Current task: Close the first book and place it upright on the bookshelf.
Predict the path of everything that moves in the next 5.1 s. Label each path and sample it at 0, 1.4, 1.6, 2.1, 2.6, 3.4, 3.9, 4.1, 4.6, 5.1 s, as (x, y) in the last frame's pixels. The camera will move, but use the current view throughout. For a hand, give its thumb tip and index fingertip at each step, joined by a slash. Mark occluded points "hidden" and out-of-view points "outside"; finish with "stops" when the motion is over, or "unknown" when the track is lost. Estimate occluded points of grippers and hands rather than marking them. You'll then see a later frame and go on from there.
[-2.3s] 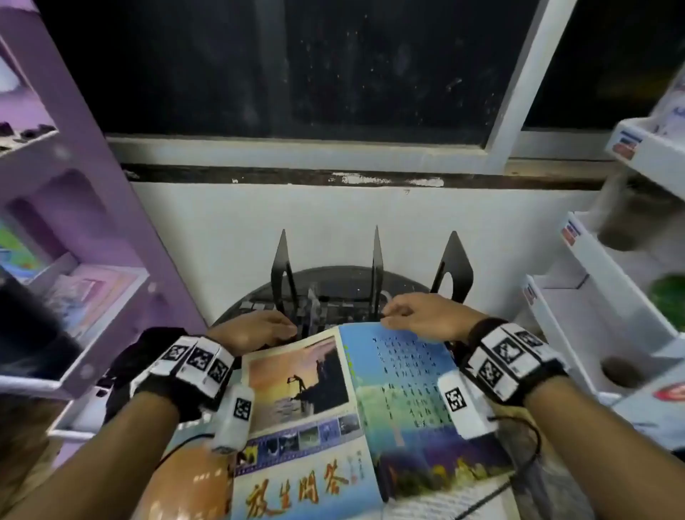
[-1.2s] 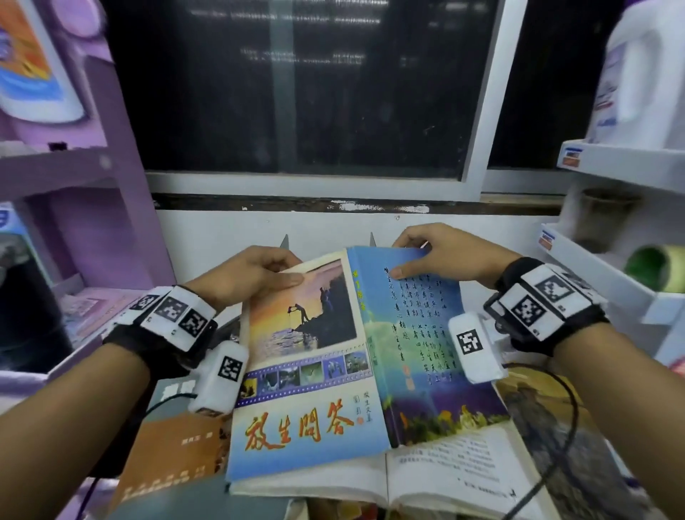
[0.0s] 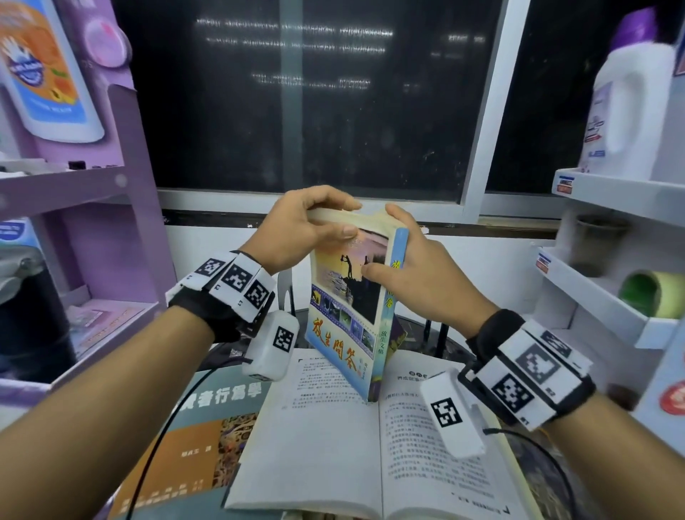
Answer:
thin blue book with sunset picture: (355, 300) (350, 277) (344, 275) (316, 255) (293, 283) (280, 291) (273, 292) (273, 292) (275, 292) (286, 300)
left hand: (354, 228)/(357, 206) (334, 219)/(337, 203) (331, 213)/(331, 198) (290, 242)/(291, 236) (283, 263)/(288, 257) (282, 265)/(291, 259) (277, 268)/(288, 258) (276, 268)/(286, 259) (269, 261)/(276, 256) (293, 266)/(305, 263)
right hand: (364, 260)/(385, 202) (367, 239)/(367, 218) (365, 231)/(366, 217) (343, 224)/(344, 217) (310, 258)/(317, 255) (281, 312)/(286, 265) (273, 311)/(285, 260) (272, 313)/(285, 260) (278, 309)/(292, 264) (360, 317)/(362, 305)

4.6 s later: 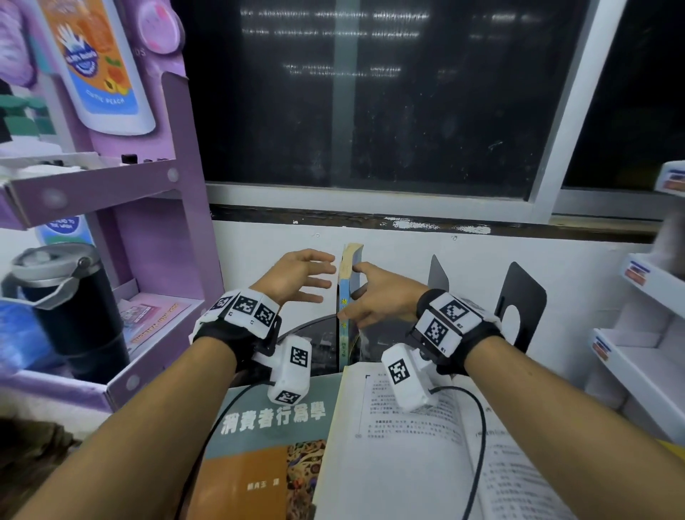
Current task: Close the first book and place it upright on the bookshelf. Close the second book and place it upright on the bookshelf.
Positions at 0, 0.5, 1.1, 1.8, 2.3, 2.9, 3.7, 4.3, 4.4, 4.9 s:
pale yellow paperback: (455, 450) (455, 450) (445, 448) (450, 409) (461, 339) (463, 346) (405, 336) (424, 325) (427, 325) (434, 322)
left hand: (329, 266)/(335, 260) (363, 275)/(375, 271) (405, 382)/(387, 381) (400, 320)/(401, 313) (412, 266)/(403, 245) (402, 257)/(405, 247) (393, 266)/(401, 255) (402, 257)/(418, 240) (405, 253)/(421, 238) (394, 249)/(398, 235)
right hand: (339, 320)/(350, 268) (440, 336)/(435, 320) (515, 401)/(524, 402) (529, 347)/(525, 335) (562, 285)/(564, 269) (584, 264)/(577, 256) (433, 295)/(431, 268) (474, 283)/(466, 265) (479, 287)/(468, 270) (474, 285)/(471, 265)

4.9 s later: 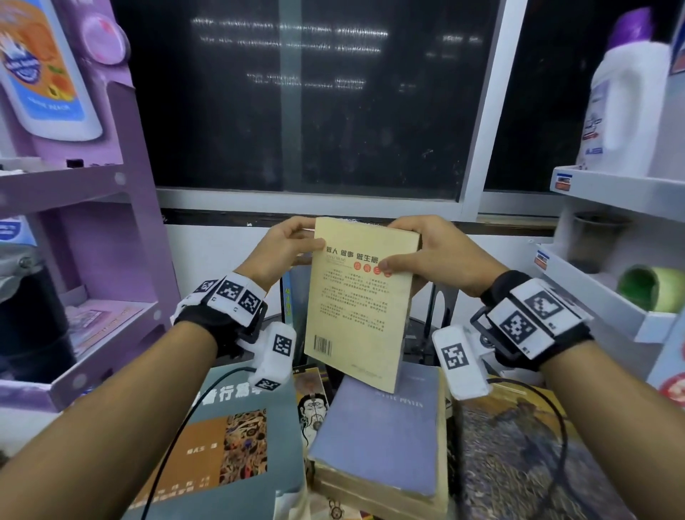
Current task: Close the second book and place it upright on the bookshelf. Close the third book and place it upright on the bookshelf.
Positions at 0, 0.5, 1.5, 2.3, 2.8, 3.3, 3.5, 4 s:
pale yellow paperback: (361, 302) (339, 273) (300, 302) (296, 303) stops
thick grey-green and orange book: (219, 448) (219, 448) (219, 448) (219, 448) (219, 448) (219, 448) (219, 448) (222, 464)
left hand: (322, 240)/(327, 228) (296, 254)/(295, 244) (288, 257)/(293, 250) (289, 257)/(295, 251) (285, 260)/(292, 261) (260, 298)/(262, 296) (230, 321)/(231, 322) (210, 370)/(196, 379)
right hand: (381, 265)/(381, 249) (350, 244)/(356, 234) (289, 294)/(299, 271) (280, 299)/(299, 270) (282, 299)/(298, 272) (271, 323)/(298, 328) (259, 341)/(295, 340) (259, 374)/(285, 382)

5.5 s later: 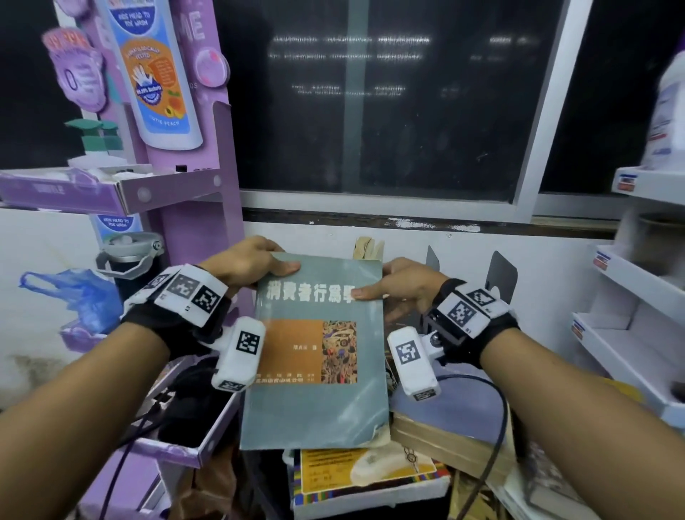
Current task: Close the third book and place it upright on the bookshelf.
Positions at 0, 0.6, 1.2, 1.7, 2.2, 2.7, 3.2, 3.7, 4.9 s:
thick grey-green and orange book: (319, 348) (327, 315) (334, 297) (408, 284) (429, 298) (427, 301) (438, 306) (442, 311) (442, 312)
left hand: (298, 266)/(292, 269) (306, 256)/(297, 240) (307, 236)/(299, 220) (402, 210)/(382, 202) (409, 213)/(418, 217) (411, 209)/(433, 220) (433, 224)/(456, 214) (472, 235)/(445, 213) (436, 220)/(434, 218)
right hand: (355, 299)/(358, 291) (357, 270)/(365, 243) (364, 243)/(371, 217) (445, 221)/(447, 200) (464, 240)/(476, 218) (438, 233)/(456, 216) (446, 250)/(472, 214) (469, 256)/(466, 211) (453, 236)/(468, 223)

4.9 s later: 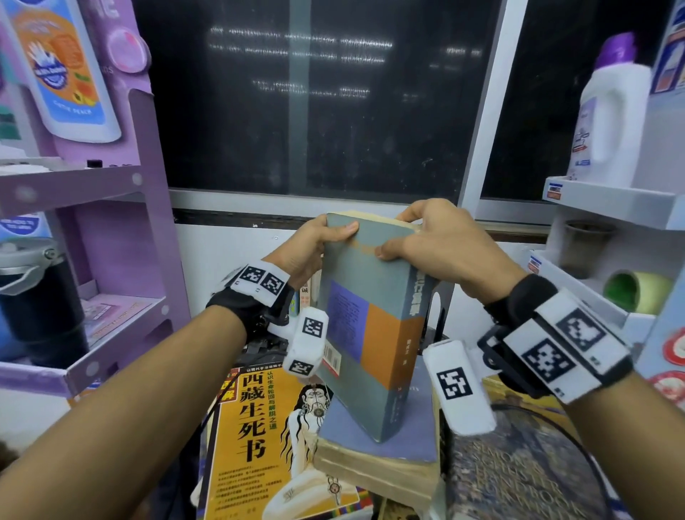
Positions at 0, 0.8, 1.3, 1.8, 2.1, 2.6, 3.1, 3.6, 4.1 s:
thick grey-green and orange book: (372, 325) (351, 281) (332, 272) (323, 290) (319, 292) (319, 291) (315, 292) stops
left hand: (362, 228)/(364, 225) (318, 255)/(303, 243) (306, 260)/(303, 243) (306, 260)/(304, 244) (305, 260)/(304, 244) (305, 259)/(304, 243) (300, 258)/(302, 243) (299, 256)/(298, 241) (290, 253)/(289, 253)
right hand: (375, 247)/(392, 232) (356, 223)/(368, 217) (334, 224)/(343, 220) (320, 249)/(332, 241) (314, 258)/(329, 246) (303, 307)/(322, 267) (304, 312)/(317, 272) (302, 310)/(317, 272) (310, 303)/(324, 269)

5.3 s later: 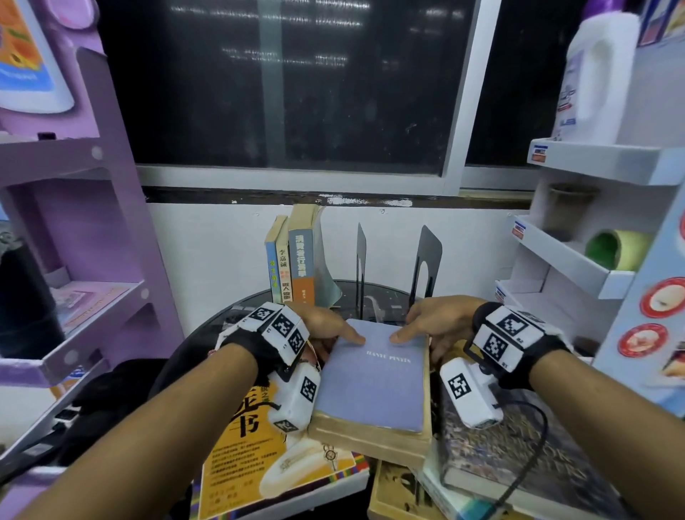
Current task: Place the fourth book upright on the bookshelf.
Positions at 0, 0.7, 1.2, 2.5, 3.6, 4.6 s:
thick lavender dictionary: (375, 377) (370, 365) (356, 313) (349, 319) (328, 319) (309, 328)
left hand: (365, 340)/(351, 356) (356, 331)/(365, 325) (340, 292)/(335, 254) (317, 256)/(337, 266) (310, 273)/(308, 240) (298, 253)/(306, 250)
right hand: (388, 339)/(407, 333) (399, 336)/(400, 315) (381, 286)/(387, 241) (377, 273)/(403, 253) (315, 319)/(323, 252) (275, 309)/(311, 254)

